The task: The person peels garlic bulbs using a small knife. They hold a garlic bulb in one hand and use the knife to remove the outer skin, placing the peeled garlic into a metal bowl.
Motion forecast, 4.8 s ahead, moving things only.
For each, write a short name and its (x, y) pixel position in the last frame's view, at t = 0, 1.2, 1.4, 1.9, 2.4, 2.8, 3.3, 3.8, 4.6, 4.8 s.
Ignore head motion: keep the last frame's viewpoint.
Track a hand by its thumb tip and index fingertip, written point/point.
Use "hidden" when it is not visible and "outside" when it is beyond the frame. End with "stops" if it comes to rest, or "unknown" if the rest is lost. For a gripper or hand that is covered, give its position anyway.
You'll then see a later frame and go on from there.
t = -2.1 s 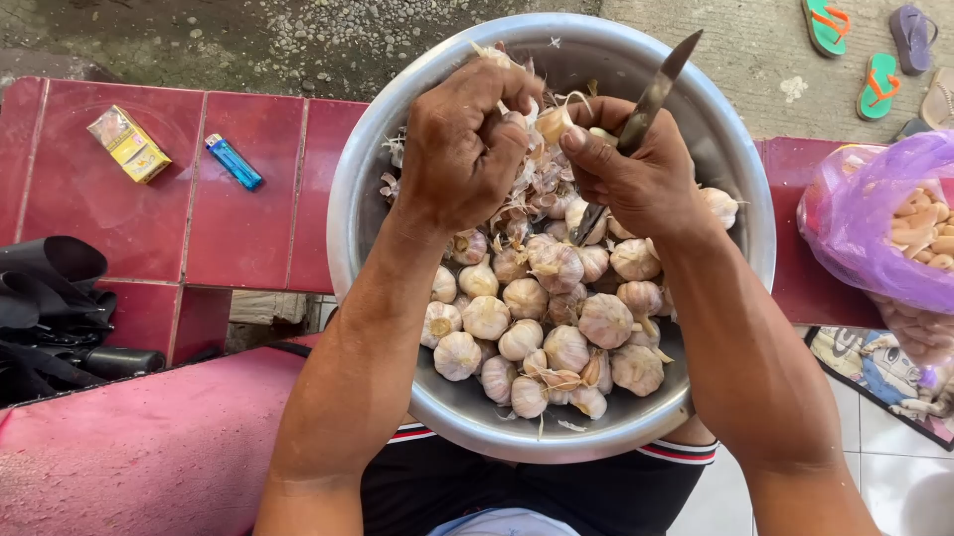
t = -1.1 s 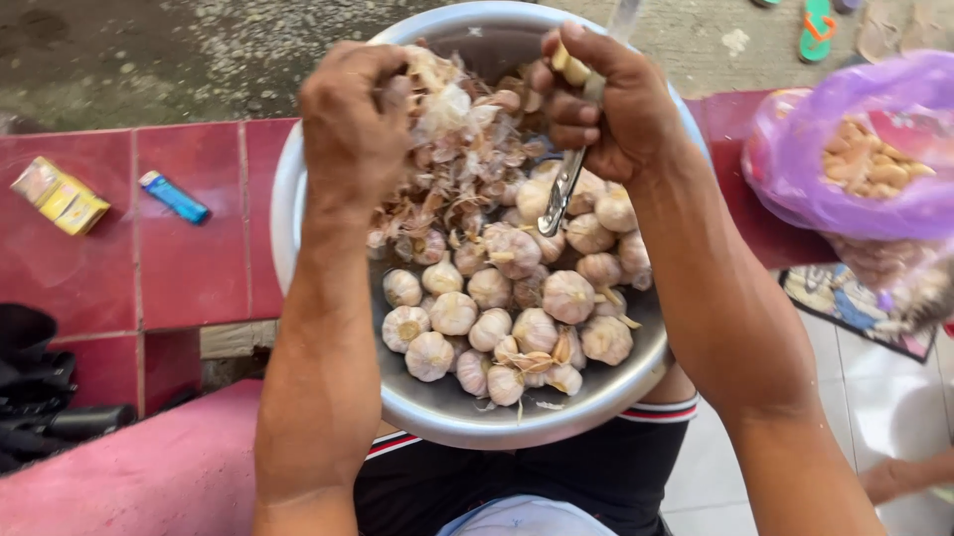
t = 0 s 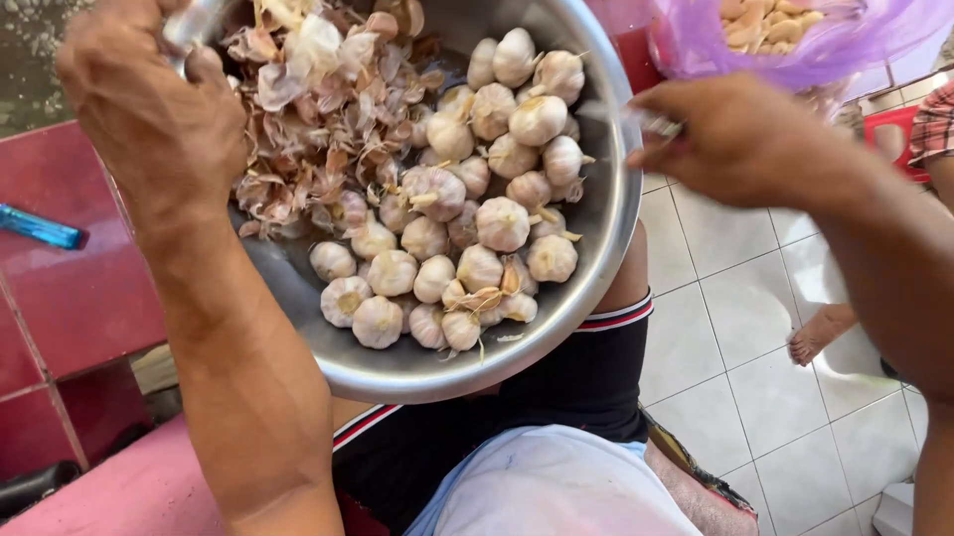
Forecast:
small metal knife: (656, 125) (659, 142) (615, 113) (506, 43) (321, 30) (316, 30) (316, 44) (376, 64) (393, 30) (394, 23)
plump garlic clove: hidden (468, 222) (388, 88) (323, 60) outside (254, 0) (264, 15) (287, 7) (299, 26) (312, 21)
left hand: (200, 45)/(186, 35) (478, 230)/(508, 208) (415, 119)/(400, 71) (341, 65)/(331, 42) (251, 21)/outside (253, 21)/outside (272, 39)/outside (285, 37)/(273, 5) (322, 58)/(284, 10) (328, 59)/(289, 7)
right hand: (628, 160)/(633, 110) (600, 141)/(585, 137) outside/(473, 67) outside (314, 45)/outside (304, 47)/outside (315, 58)/(268, 14) (325, 19)/(318, 23) (325, 31)/(337, 27) (331, 25)/(349, 30)

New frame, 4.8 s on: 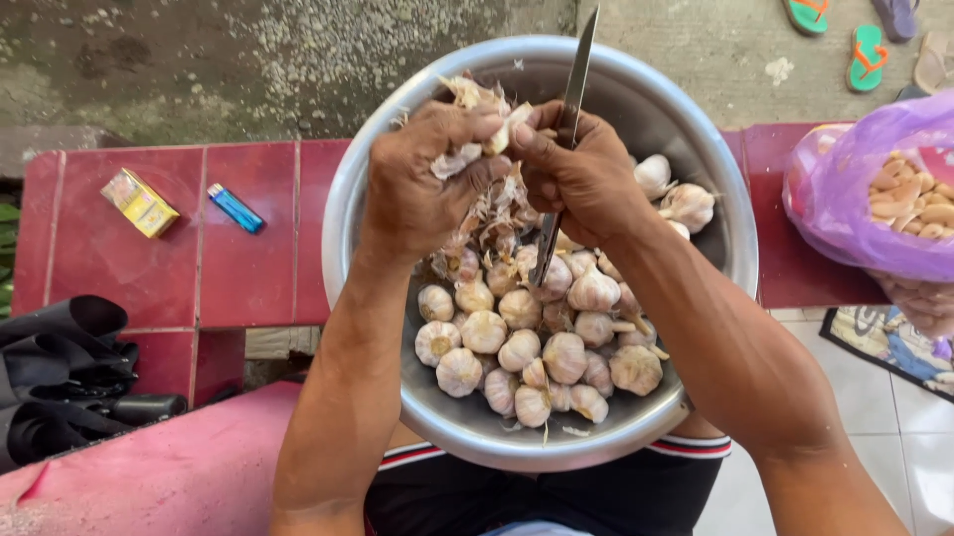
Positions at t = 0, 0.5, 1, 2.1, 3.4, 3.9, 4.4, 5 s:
small metal knife: (566, 143) (561, 144) (560, 148) (561, 153) (564, 144) (557, 148) (704, 150) (634, 177)
plump garlic clove: (507, 131) (495, 135) (499, 144) (497, 137) (498, 130) (508, 133) (643, 137) hidden
left hand: (510, 161)/(497, 122) (478, 129)/(481, 138) (458, 113)/(465, 106) (485, 145)/(480, 150) (487, 118)/(483, 103) (495, 117)/(493, 103) (470, 130)/(461, 97) (598, 166)/(612, 166)
right hand: (518, 135)/(529, 140) (505, 141)/(518, 134) (509, 162)/(517, 111) (504, 155)/(508, 130) (505, 143)/(497, 115) (500, 155)/(490, 124) (621, 151)/(639, 132) (626, 203)/(626, 133)

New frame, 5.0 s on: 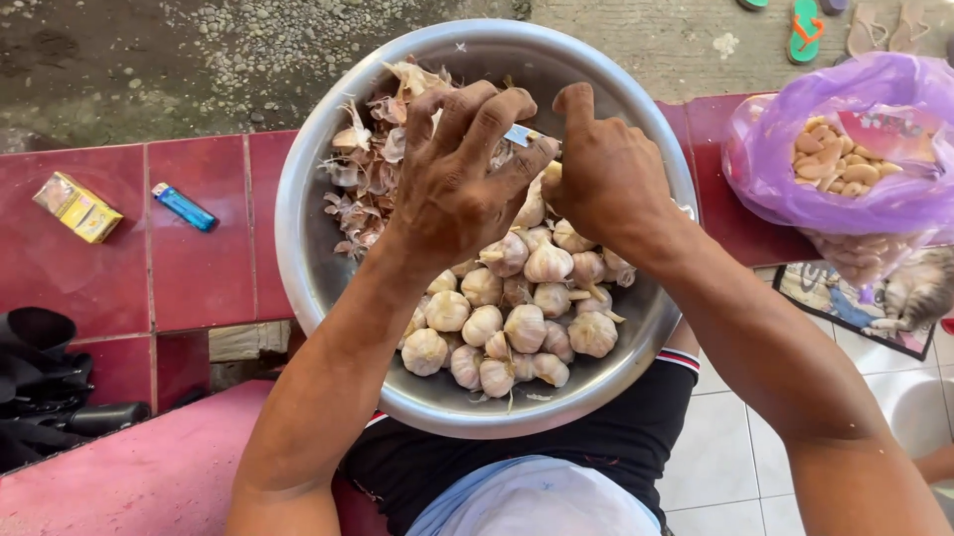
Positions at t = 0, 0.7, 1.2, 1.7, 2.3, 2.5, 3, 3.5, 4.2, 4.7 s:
small metal knife: (574, 153) (607, 170) (879, 166) (875, 210) (536, 117) (535, 116) (520, 134) (504, 153) stops
tan garlic clove: hidden hidden hidden hidden (471, 102) (458, 103) (447, 102) (448, 102) (462, 107) (467, 113)
left hand: (534, 143)/(546, 141) (542, 151)/(549, 132) (490, 134)/(493, 141) (522, 151)/(535, 132) (478, 134)/(466, 115) (470, 120)/(453, 75) (451, 121)/(441, 63) (449, 121)/(451, 82) (460, 136)/(458, 101) (466, 140)/(457, 101)
right hand: (569, 178)/(564, 111) (572, 190)/(600, 102) (841, 172)/(866, 158) (818, 204)/(848, 160) (474, 121)/(475, 99) (467, 118)/(470, 91) (498, 145)/(465, 72) (485, 154)/(461, 91) (491, 159)/(467, 123) (492, 158)/(475, 123)

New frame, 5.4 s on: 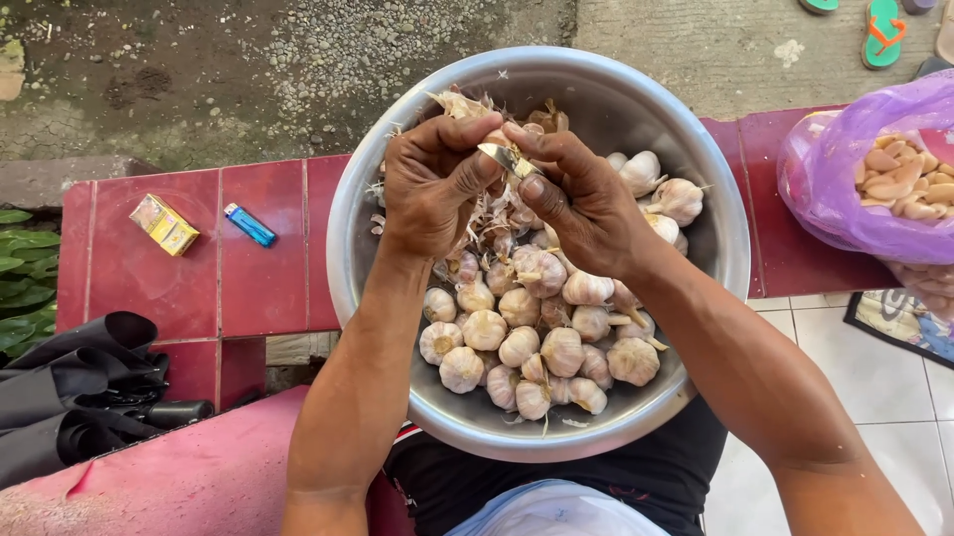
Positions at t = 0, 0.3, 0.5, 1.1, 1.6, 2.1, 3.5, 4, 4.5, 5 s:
small metal knife: (537, 179) (541, 176) (542, 171) (545, 173) (582, 160) stops
tan garlic clove: (499, 138) (506, 137) (510, 132) (518, 135) (548, 119) (517, 143) stops
left hand: (498, 156)/(493, 121) (503, 160)/(499, 125) (510, 164)/(504, 136) (519, 141)/(508, 118) (504, 129)/(500, 119) (509, 134)/(512, 120) (488, 128)/(507, 129) (503, 146)/(510, 157) (512, 156)/(506, 152) (503, 146)/(504, 155)
right hand: (523, 185)/(500, 138) (531, 181)/(512, 142) (539, 169)/(522, 139) (536, 132)/(522, 127) (552, 115)/(543, 94) (527, 146)/(530, 142) (528, 147)/(528, 135) (524, 144)/(531, 136) (531, 148)/(538, 146) (529, 150)/(537, 146)

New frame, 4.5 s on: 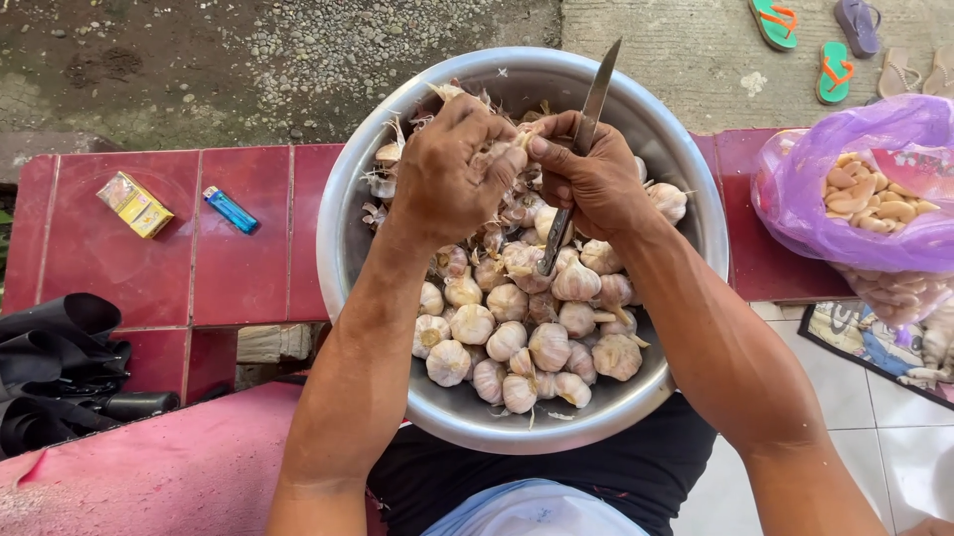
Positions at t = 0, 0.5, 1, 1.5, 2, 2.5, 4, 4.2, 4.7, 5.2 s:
small metal knife: (577, 155) (577, 156) (579, 155) (577, 156) (576, 155) (577, 157) (583, 152) (582, 153) (585, 156) (662, 144)
tan garlic clove: (520, 140) (518, 145) (524, 141) (521, 143) (521, 144) (525, 149) (532, 138) (528, 144) (535, 148) (608, 115)
left hand: (515, 150)/(508, 146) (506, 140)/(505, 149) (509, 138)/(505, 151) (496, 131)/(493, 143) (506, 133)/(505, 149) (509, 134)/(502, 154) (526, 149)/(521, 153) (515, 144)/(518, 151) (500, 134)/(502, 137) (495, 135)/(496, 124)
right hand: (532, 144)/(539, 142) (529, 147)/(537, 143) (531, 143)/(536, 139) (531, 147)/(534, 131) (528, 149)/(533, 150) (533, 148)/(527, 145) (541, 134)/(537, 125) (536, 141)/(532, 130) (540, 153)/(545, 142) (635, 107)/(610, 103)

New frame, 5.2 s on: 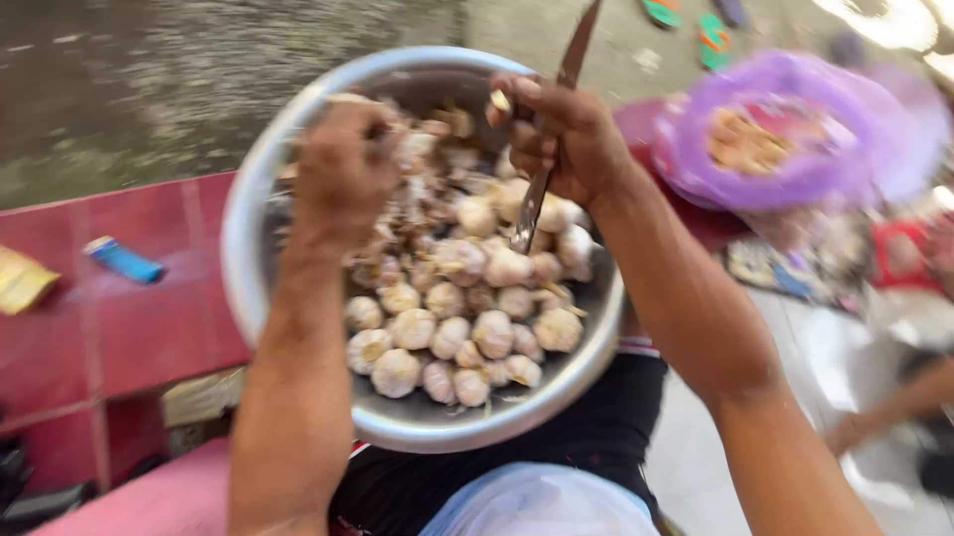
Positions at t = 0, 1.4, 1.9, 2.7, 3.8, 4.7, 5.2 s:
small metal knife: (555, 122) (464, 135) (472, 147) (473, 147) (487, 138) stops
yellowish garlic clove: hidden (405, 122) (417, 135) (416, 131) (435, 118) (431, 127) (423, 129)
left hand: (395, 136)/(394, 125) (389, 123)/(399, 114) (418, 137)/(413, 153) (412, 134)/(407, 139) (421, 129)/(423, 130) (410, 130)/(391, 128) (405, 137)/(392, 130)
right hand: (522, 90)/(499, 89) (414, 127)/(410, 127) (425, 137)/(425, 144) (422, 137)/(420, 139) (449, 120)/(445, 107) (434, 129)/(452, 110) (432, 140)/(442, 123)

